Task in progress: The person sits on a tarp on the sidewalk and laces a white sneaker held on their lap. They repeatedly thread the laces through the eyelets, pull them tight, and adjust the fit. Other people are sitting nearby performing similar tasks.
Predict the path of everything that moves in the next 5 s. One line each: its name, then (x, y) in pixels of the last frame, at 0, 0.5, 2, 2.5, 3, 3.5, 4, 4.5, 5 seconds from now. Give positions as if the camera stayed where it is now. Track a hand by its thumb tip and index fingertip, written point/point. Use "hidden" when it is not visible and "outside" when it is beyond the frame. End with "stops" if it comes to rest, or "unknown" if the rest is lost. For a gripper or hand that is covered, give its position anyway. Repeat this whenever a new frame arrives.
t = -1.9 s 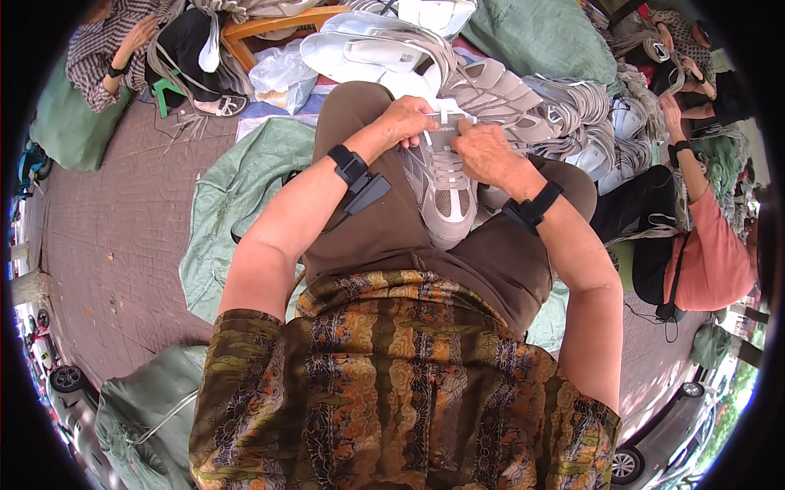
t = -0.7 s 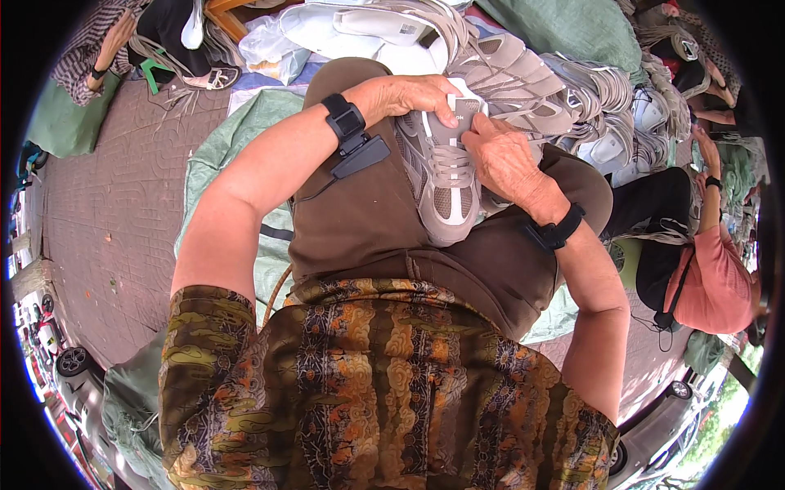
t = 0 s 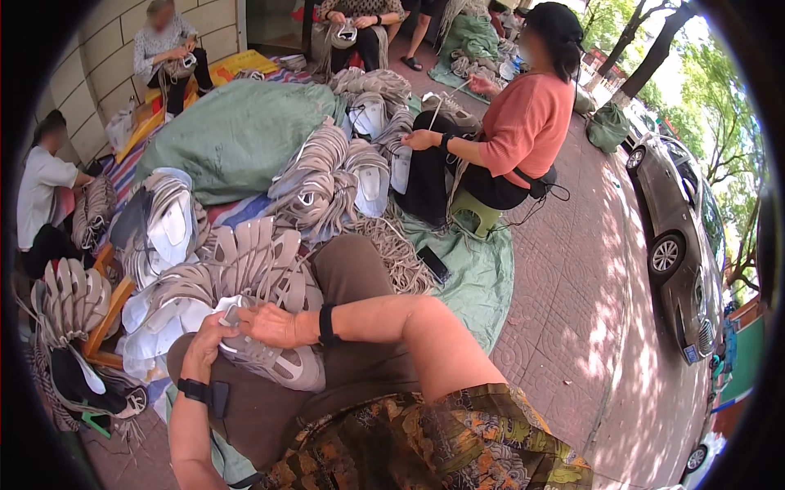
flat beige shoelace: (255, 349) (252, 353) (259, 339) (264, 336) (249, 340) (245, 343) (242, 346) (253, 336) (256, 333)
left hand: (237, 333)/(240, 313) (231, 331)/(235, 315) (254, 364)/(249, 364) (258, 360)/(253, 363) (217, 400)/(217, 404) outside outside (179, 461)/(169, 452) (238, 377)/(235, 368)
right hand: (260, 334)/(252, 327) (251, 345)/(238, 336) (292, 326)/(284, 322) (284, 313)/(277, 306) (287, 278)/(283, 276) (251, 255)/(245, 260) (301, 276)/(285, 263) (259, 306)/(256, 308) (269, 313)/(271, 310)

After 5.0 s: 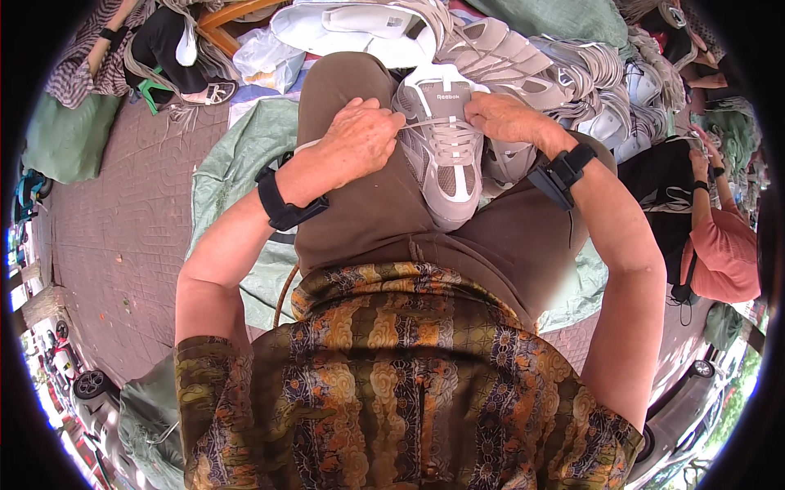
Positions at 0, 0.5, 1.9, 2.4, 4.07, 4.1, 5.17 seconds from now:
flat beige shoelace: (446, 124) (447, 125) (442, 123) (469, 128) (463, 146) (462, 144) (440, 130)
left hand: (386, 141)/(392, 130) (403, 121)/(398, 134) (272, 151)/(274, 130) (448, 114)/(464, 82) (483, 107)/(485, 112) (479, 105)/(481, 111) (425, 119)/(421, 115)
right hand: (473, 121)/(474, 120) (472, 125)/(476, 125) (467, 124)/(465, 117) (591, 114)/(570, 101) (481, 94)/(479, 96) (477, 91)/(475, 94) (446, 91)/(447, 80)

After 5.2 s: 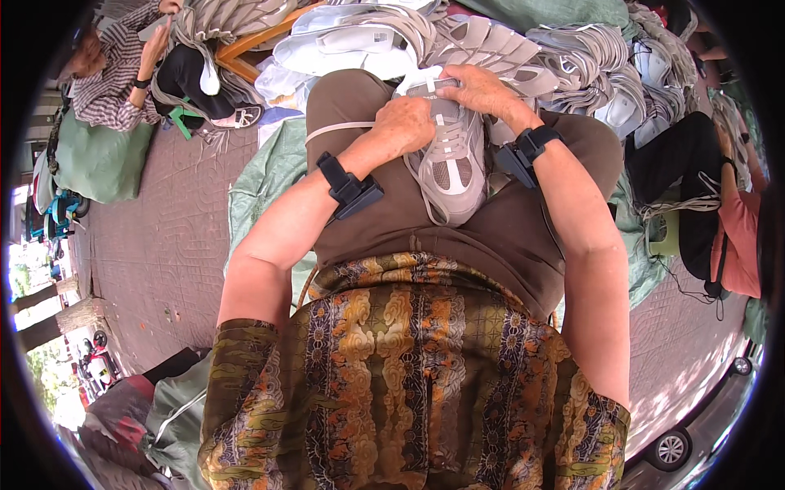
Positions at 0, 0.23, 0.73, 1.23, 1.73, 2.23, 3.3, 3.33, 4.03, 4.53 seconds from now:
flat beige shoelace: (443, 131) (443, 131) (445, 131) (445, 132) (445, 130) (444, 134) (447, 136) (448, 136) (447, 136) (463, 125)
left hand: (425, 122)/(423, 119) (422, 122)/(420, 118) (430, 120)/(429, 116) (434, 111)/(432, 109) (431, 110)/(421, 84) (437, 121)/(444, 102) (438, 124)/(451, 104) (437, 124)/(450, 105) (441, 118)/(451, 104) (446, 116)/(454, 97)
right hand: (440, 93)/(442, 83) (437, 92)/(439, 80) (439, 92)/(438, 81) (447, 94)/(437, 78) (463, 108)/(462, 102) (457, 120)/(454, 114) (477, 115)/(472, 109) (481, 112)/(477, 106) (460, 126)/(458, 121) (645, 130)/(642, 121)

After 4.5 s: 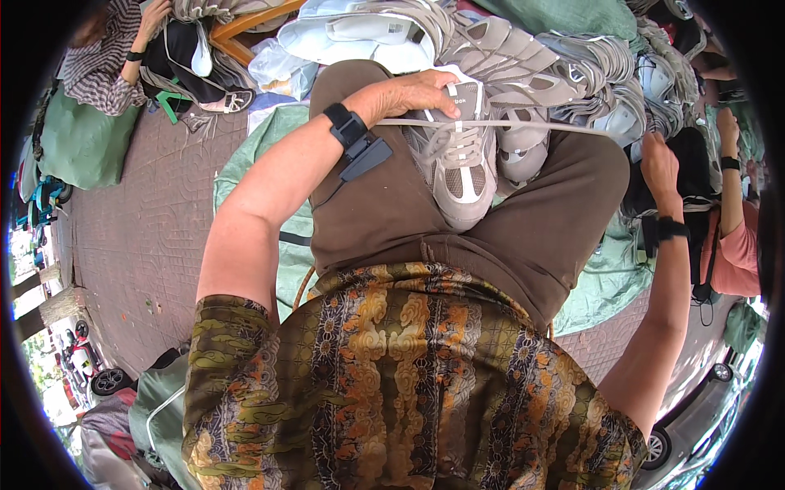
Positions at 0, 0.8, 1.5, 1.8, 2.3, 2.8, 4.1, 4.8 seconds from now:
grey and white sneaker upper: (460, 149) (483, 142) (457, 149) stops
flat beige shoelace: (466, 125) (484, 134) (458, 122) (457, 120) (467, 117) (454, 121) (459, 114) (456, 120)
left hand: (458, 117)/(465, 98) (477, 114)/(479, 108) (441, 129)/(434, 109) (415, 127)/(420, 113) (440, 132)/(444, 117) (390, 113)/(391, 113) (283, 155)/(283, 154) (237, 163)/(236, 166)
right hand: (649, 148)/(647, 139) (516, 127)/(516, 117) (506, 121)/(501, 112) (512, 119)/(506, 108) (580, 112)/(574, 102) (626, 115)/(622, 104) (638, 130)/(636, 123) (667, 194)/(672, 190)

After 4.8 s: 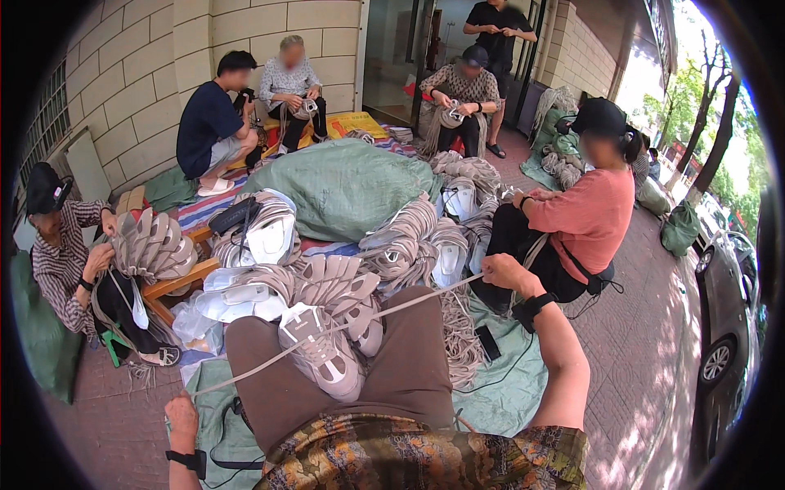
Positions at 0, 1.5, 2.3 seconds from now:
left hand: (186, 401)/(186, 403) (198, 379)/(202, 375) (292, 347)/(294, 345)
right hand: (485, 276)/(487, 270) (393, 299)/(387, 296) (337, 326)/(334, 325)

